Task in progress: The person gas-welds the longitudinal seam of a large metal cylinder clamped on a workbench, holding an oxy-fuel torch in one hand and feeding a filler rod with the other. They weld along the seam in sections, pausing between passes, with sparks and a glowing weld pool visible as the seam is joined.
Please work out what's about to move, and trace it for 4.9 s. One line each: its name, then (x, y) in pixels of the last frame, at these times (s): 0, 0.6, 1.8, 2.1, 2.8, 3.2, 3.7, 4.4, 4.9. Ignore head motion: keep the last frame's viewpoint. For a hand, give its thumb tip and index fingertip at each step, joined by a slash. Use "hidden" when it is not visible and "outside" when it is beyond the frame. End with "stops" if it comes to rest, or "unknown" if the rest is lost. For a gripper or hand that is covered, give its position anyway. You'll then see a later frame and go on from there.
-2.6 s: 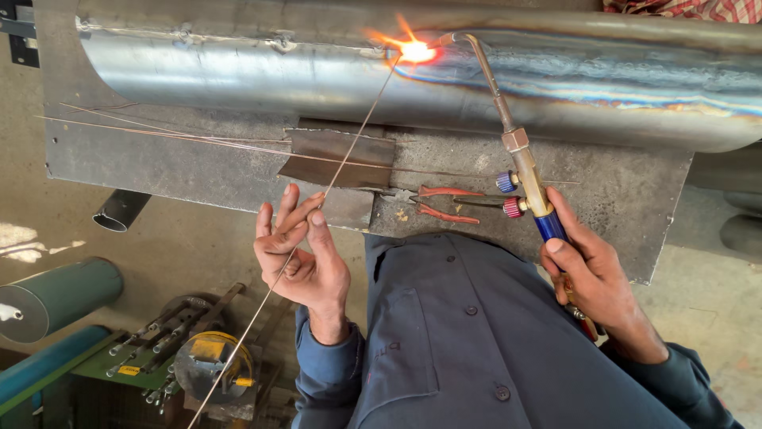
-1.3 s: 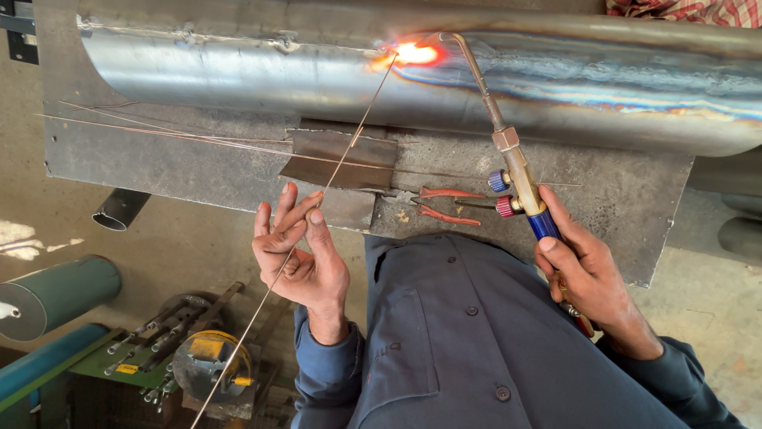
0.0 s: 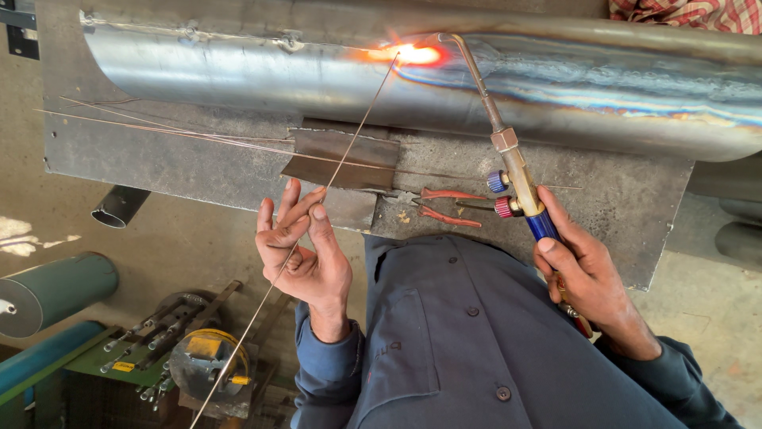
left hand: (317, 208)/(303, 222) (315, 205)/(300, 222) (317, 201)/(303, 218) (317, 200)/(303, 217) (316, 199)/(302, 218) (316, 199)/(303, 216) (317, 194)/(306, 206) (316, 190)/(305, 203) (317, 187)/(305, 197)

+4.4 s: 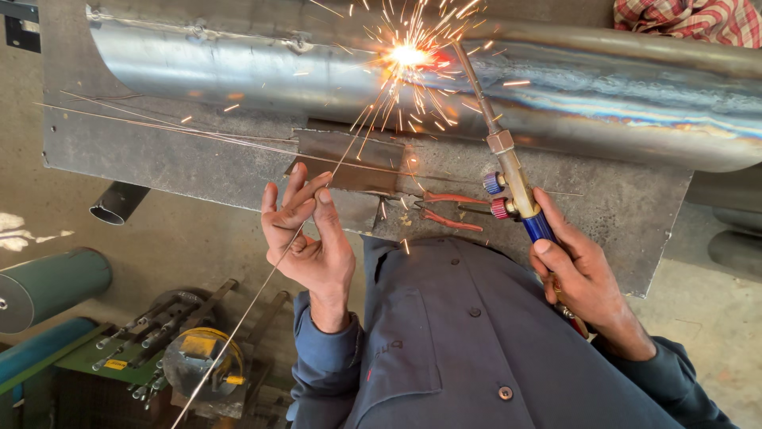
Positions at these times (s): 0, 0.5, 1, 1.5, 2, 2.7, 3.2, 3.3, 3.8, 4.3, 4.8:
thin metal filler rod: (307, 219) (305, 220) (300, 227) (288, 233) (296, 232) (294, 228) (294, 226) (296, 225) (293, 222) (282, 231) (287, 222)
left hand: (323, 192)/(311, 204) (323, 189)/(312, 199) (324, 189)/(313, 199) (304, 203)/(293, 213) (322, 189)/(312, 187) (323, 184)/(310, 185) (323, 182)/(308, 183) (324, 182)/(308, 179) (322, 179)/(309, 184) stops

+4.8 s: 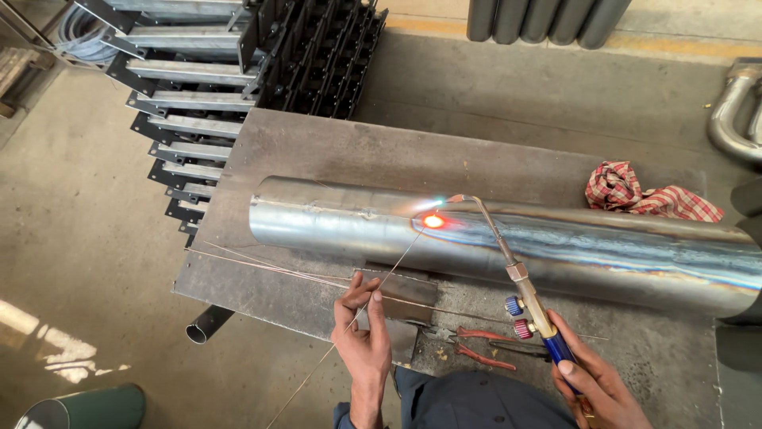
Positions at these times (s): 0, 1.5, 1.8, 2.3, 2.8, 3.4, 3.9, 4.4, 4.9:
gas welding torch with blue handle: (529, 296) (538, 307) (560, 314) (553, 340) (500, 339) (508, 301) (516, 283) (519, 280) (527, 278)
thin metal filler rod: (349, 325) (328, 351) (335, 348) (305, 361) (283, 374) (337, 337) (348, 328) (343, 325) (340, 334)
left hand: (375, 296)/(371, 297) (336, 334)/(351, 343) (345, 341)/(348, 353) (316, 367)/(315, 372) (291, 385)/(291, 386) (352, 341)/(352, 342) (369, 321)/(371, 326) (361, 316)/(355, 306) (355, 322)/(352, 314)
right hand: (561, 365)/(554, 320) (563, 380)/(559, 333) (579, 396)/(583, 351) outside/(565, 383) outside/(514, 390) (520, 382)/(516, 355) (541, 351)/(527, 327) (550, 342)/(533, 318) (557, 342)/(541, 319)

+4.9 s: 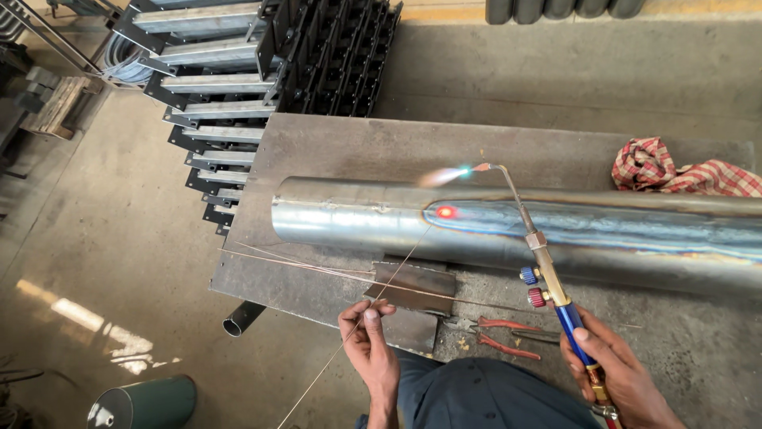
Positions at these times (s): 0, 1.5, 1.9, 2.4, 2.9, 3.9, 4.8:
gas welding torch with blue handle: (547, 265) (563, 252) (554, 273) (531, 292) stops
thin metal filler rod: (357, 324) (319, 385) (331, 371) (353, 344) (355, 334) (349, 331) (347, 331)
left hand: (372, 313)/(369, 305) (372, 311)/(373, 305) (370, 317)/(368, 313) (369, 325)/(362, 320) (351, 340)/(341, 343) (340, 338)/(329, 348) (338, 337)/(326, 352)
right hand: (579, 330)/(563, 306) (585, 310)/(550, 288) (581, 344)/(570, 299) (562, 364)/(557, 315) (564, 361)/(557, 313) stops

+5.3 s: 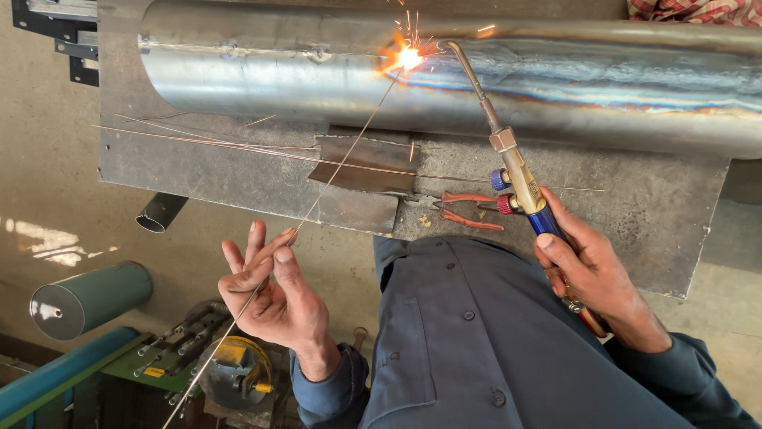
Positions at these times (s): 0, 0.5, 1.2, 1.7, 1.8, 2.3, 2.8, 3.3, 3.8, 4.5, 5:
thin metal filler rod: (289, 243) (286, 243) (286, 239) (284, 238) (283, 238) (284, 238) (279, 238) (279, 236) (278, 235) stops
left hand: (280, 249)/(266, 268) (282, 244)/(269, 262) (282, 240)/(268, 260) (279, 239)/(265, 258) (281, 239)/(267, 258) (282, 237)/(268, 256) (280, 233)/(265, 253) (278, 229)/(265, 251) (279, 228)/(265, 250) (278, 225)/(264, 245) (277, 223)/(263, 240)

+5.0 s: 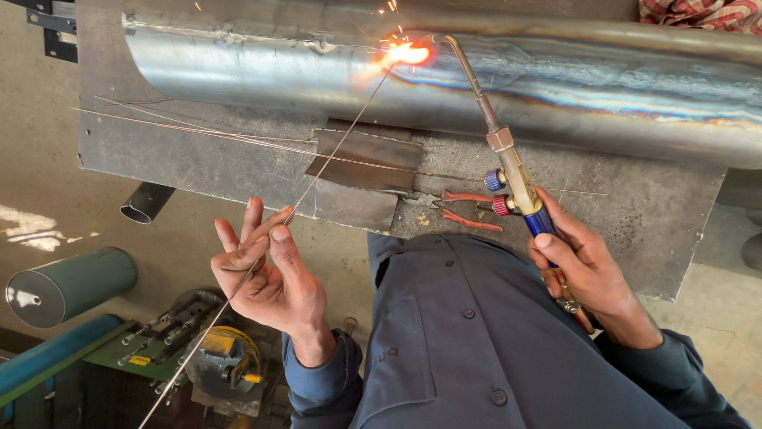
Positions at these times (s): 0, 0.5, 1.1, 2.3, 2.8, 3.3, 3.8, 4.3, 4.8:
thin metal filler rod: (274, 236) (277, 238) (273, 236) (265, 235) (262, 234) (260, 233) stops
left hand: (277, 228)/(262, 245) (281, 227)/(266, 248) (280, 220)/(267, 240) (279, 212)/(265, 228) (276, 207)/(261, 225) (276, 206)/(263, 221) (276, 205)/(263, 218) (278, 204)/(264, 220) (278, 198)/(269, 209)

